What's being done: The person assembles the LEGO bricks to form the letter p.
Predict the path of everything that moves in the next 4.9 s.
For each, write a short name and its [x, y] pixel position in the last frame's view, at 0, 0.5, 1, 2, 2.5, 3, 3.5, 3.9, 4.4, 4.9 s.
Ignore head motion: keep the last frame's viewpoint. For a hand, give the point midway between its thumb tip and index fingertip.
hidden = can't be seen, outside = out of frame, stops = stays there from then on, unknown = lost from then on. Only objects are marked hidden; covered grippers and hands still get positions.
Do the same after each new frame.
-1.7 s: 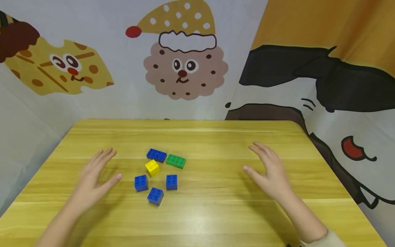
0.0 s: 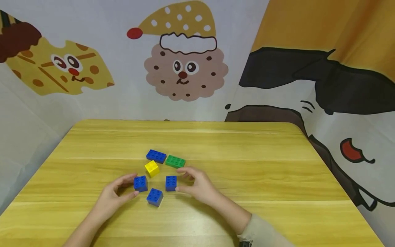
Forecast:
blue square LEGO brick: [171, 183] [171, 183] [172, 183] [190, 179] [203, 181] [210, 184] [214, 185] [215, 187] stops
blue square LEGO brick: [141, 183] [141, 184] [140, 183] [155, 178] [179, 178] [194, 176] [208, 176] [213, 175] [216, 177] [216, 178]
left hand: [138, 184] [138, 185] [136, 183] [152, 178] [177, 178] [193, 176] [206, 176] [212, 174] [216, 176] [216, 178]
right hand: [177, 180] [173, 183] [172, 183] [192, 180] [204, 182] [212, 185] [216, 185] stops

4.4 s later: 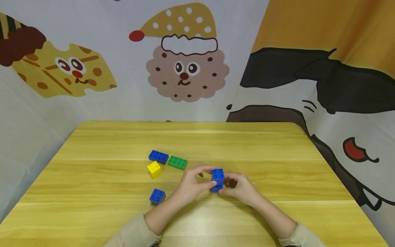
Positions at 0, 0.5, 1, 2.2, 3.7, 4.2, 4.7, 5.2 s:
left hand: [218, 176] [218, 178] [219, 180] [216, 177] [154, 155] [152, 152] [153, 154] [156, 156]

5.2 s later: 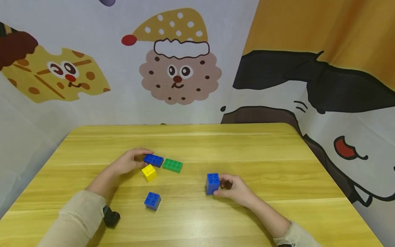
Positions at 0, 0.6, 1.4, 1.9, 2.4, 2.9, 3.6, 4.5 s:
long blue LEGO brick: [154, 161] [153, 159] [145, 145] [148, 143] [159, 151] [176, 159] [203, 168] [218, 174]
left hand: [150, 158] [149, 158] [142, 146] [144, 146] [155, 154] [173, 163] [200, 171] [216, 176]
right hand: [215, 189] [215, 189] [214, 189] [215, 188] [215, 188] [217, 183] stops

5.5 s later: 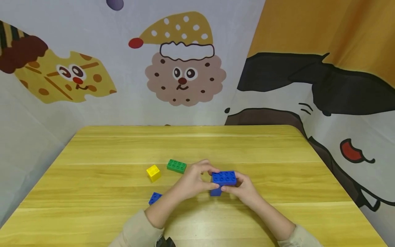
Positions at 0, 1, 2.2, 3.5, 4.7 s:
blue square LEGO brick: [154, 198] [154, 198] [154, 198] [154, 198] [162, 204]
left hand: [221, 180] [220, 178] [184, 187] [157, 200] [162, 198]

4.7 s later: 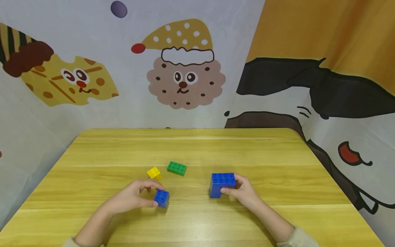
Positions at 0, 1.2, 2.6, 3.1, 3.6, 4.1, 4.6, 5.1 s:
blue square LEGO brick: [162, 198] [185, 183] [215, 170] [217, 172] stops
left hand: [162, 199] [187, 184] [218, 171] [220, 173] [221, 174] [222, 175] [222, 173] [214, 173]
right hand: [222, 186] [224, 183] [227, 182] [227, 182] [227, 182] [226, 182] [229, 181] [230, 182]

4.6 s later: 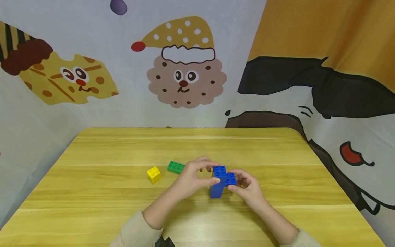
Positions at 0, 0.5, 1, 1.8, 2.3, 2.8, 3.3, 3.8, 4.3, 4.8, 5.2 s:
yellow square LEGO brick: [154, 174] [154, 174] [154, 174] [154, 174] [154, 174] [154, 175] [157, 178] [162, 179] [171, 174] [179, 169] [191, 164]
left hand: [223, 173] [215, 173] [193, 177] [157, 170] [153, 172] [155, 173] [157, 175] [162, 176] [170, 172] [179, 168] [191, 163]

